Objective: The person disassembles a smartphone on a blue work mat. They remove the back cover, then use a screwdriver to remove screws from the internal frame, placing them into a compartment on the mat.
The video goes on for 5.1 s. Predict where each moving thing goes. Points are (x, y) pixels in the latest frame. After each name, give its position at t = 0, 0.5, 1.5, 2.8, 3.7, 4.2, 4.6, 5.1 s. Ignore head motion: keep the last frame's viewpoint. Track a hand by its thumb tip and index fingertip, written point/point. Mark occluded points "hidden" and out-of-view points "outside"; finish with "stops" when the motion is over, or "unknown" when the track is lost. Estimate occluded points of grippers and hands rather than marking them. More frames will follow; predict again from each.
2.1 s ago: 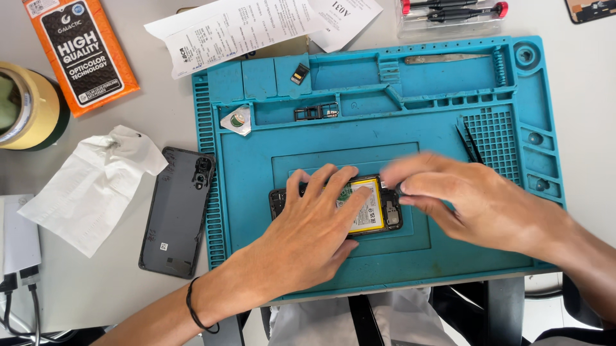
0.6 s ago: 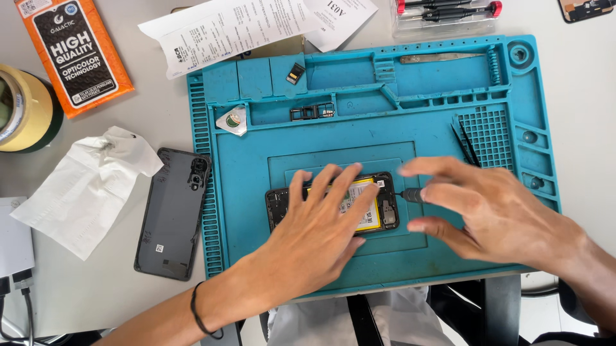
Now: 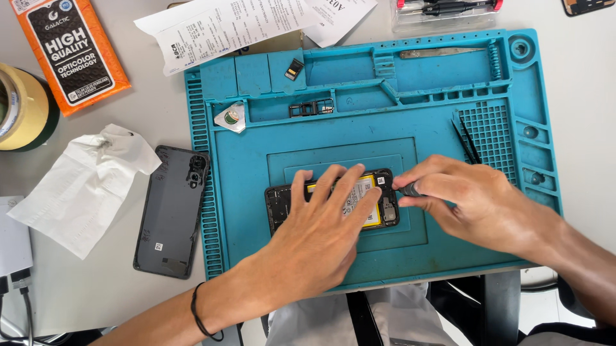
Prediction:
dark precision screwdriver: (412, 190) (435, 194) (429, 204) (421, 208) (432, 225) (421, 232) (419, 229) (436, 217)
left hand: (344, 242)/(374, 192) (367, 232)/(393, 197) (357, 230)/(392, 200) (364, 227)/(378, 196) (346, 228)/(392, 214) (345, 226)/(381, 207) (344, 229)/(381, 209) (340, 231)/(387, 213)
right hand: (419, 198)/(424, 210) (424, 209)/(441, 176) (425, 217)/(439, 195) (413, 219)/(427, 222) (421, 238)/(444, 217) (409, 256)/(451, 249) (410, 247)/(448, 241) (428, 230)/(451, 215)

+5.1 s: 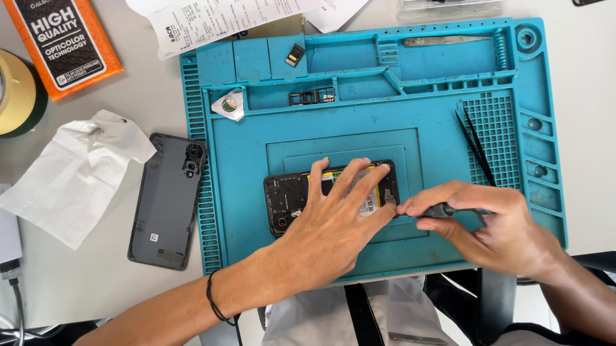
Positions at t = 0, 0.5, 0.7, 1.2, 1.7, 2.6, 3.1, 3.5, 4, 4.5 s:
dark precision screwdriver: (439, 210) (430, 217) (429, 220) (414, 225) (414, 228) (426, 154) (401, 161) (406, 159) (406, 162) (411, 154)
left hand: (340, 224)/(389, 206) (345, 222)/(391, 209) (342, 221)/(388, 210) (346, 218)/(378, 205) (368, 225)/(367, 172) (370, 230)/(375, 161) (369, 231)/(373, 163) (369, 230)/(360, 160) (374, 228)/(379, 209) (293, 241)/(273, 183)
right hand: (431, 224)/(455, 208) (422, 229)/(447, 218) (423, 230)/(441, 222) (402, 247)/(446, 243) (437, 233)/(419, 238) (400, 164)/(403, 155) (393, 188)/(408, 158) (392, 178)/(394, 151) (404, 174)/(391, 164) (392, 175)/(391, 156)

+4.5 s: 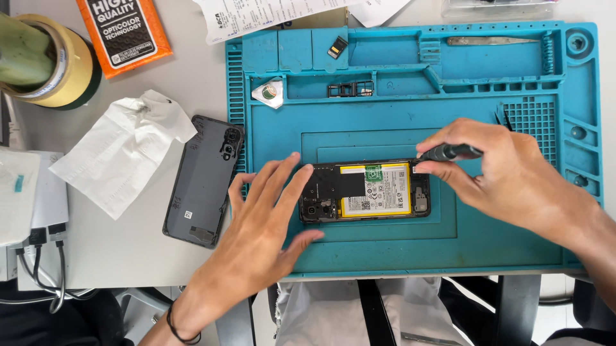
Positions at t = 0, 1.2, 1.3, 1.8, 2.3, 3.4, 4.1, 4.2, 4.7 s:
dark precision screwdriver: (445, 153) (565, 69) (563, 69) (552, 72) (311, 46) (427, 126) (429, 141) (429, 142) (398, 166)
triangular metal pry pick: (269, 93) (270, 95) (273, 94) (272, 145) (269, 161) stops
opened smartphone with exposed battery: (365, 191) (388, 190) (388, 190) (388, 190) (388, 190) (393, 190) (403, 191) stops
left hand: (320, 230)/(308, 170) (277, 122)/(264, 87) (271, 116)/(268, 100) (263, 152)/(266, 140) (262, 180)/(263, 166) (346, 229)/(338, 162) (365, 240)/(377, 160) (365, 240)/(374, 164) (364, 237)/(371, 167)
right hand: (424, 172)/(423, 154) (549, 78)/(577, 33) (547, 77)/(573, 35) (532, 91)/(567, 26) (288, 74)/(306, 19) (408, 152)/(449, 104) (409, 164)/(449, 130) (409, 165)/(450, 130) (393, 183)/(405, 183)

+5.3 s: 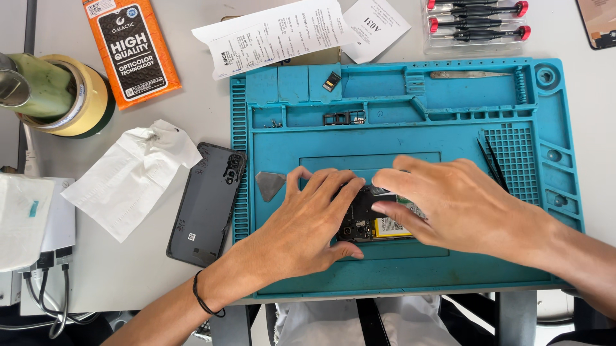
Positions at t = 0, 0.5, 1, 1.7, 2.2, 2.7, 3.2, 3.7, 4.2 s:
dark precision screwdriver: (378, 190) (381, 183) (305, 85) (348, 87) (397, 158) (387, 161) (391, 166) (398, 165) (416, 195)
left hand: (361, 258)/(360, 183) (362, 256)/(359, 181) (359, 262)/(353, 185) (352, 213)/(335, 188) (320, 197)/(346, 188) (324, 191)/(341, 184) (327, 198)/(343, 188) (345, 192)/(346, 190) (348, 179)/(351, 199)
right hand: (379, 208)/(383, 191) (378, 196)/(369, 186) (293, 103)/(299, 55) (329, 110)/(346, 53) (383, 179)/(410, 142) (374, 179)/(402, 148) (378, 182)/(405, 154) (380, 184)/(416, 153) (398, 211)/(457, 190)

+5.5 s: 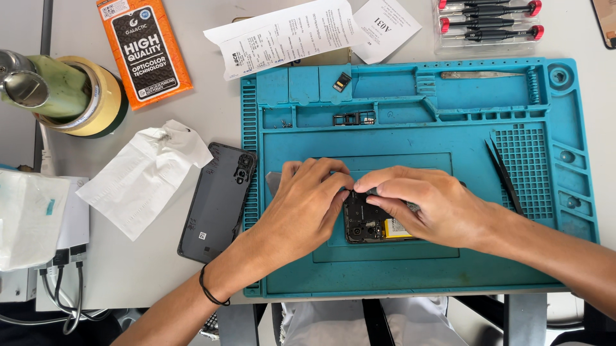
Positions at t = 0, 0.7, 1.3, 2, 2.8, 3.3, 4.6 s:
right hand: (375, 200)/(377, 202) (375, 201)/(378, 205) (375, 204)/(376, 206) (373, 205)/(369, 205) (357, 212)/(347, 188) (364, 199)/(352, 190) (364, 203)/(333, 194)

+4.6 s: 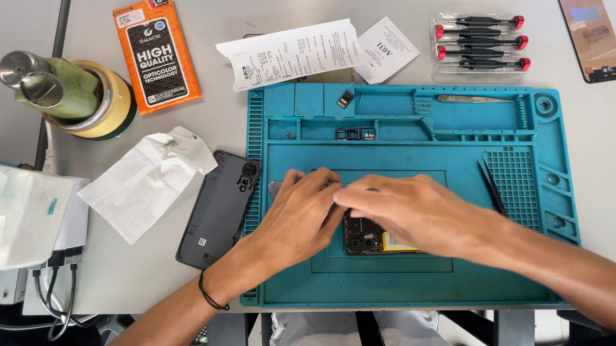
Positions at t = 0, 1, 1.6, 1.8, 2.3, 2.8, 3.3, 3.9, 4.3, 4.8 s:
dark precision screwdriver: hidden (309, 105) (393, 165) (389, 171) (390, 176) (391, 180) stops
left hand: (343, 201)/(346, 200) (348, 202)/(338, 205) (339, 201)/(343, 198) (337, 198)/(347, 198) (351, 219)/(349, 212) (344, 209)/(346, 214) (339, 208)/(341, 213) (344, 217)/(344, 220) stops
right hand: (366, 214)/(338, 204) (299, 118)/(303, 79) (380, 178)/(398, 142) (376, 188)/(390, 148) (376, 192)/(393, 154) (375, 194)/(391, 157) (371, 196)/(386, 159) stops

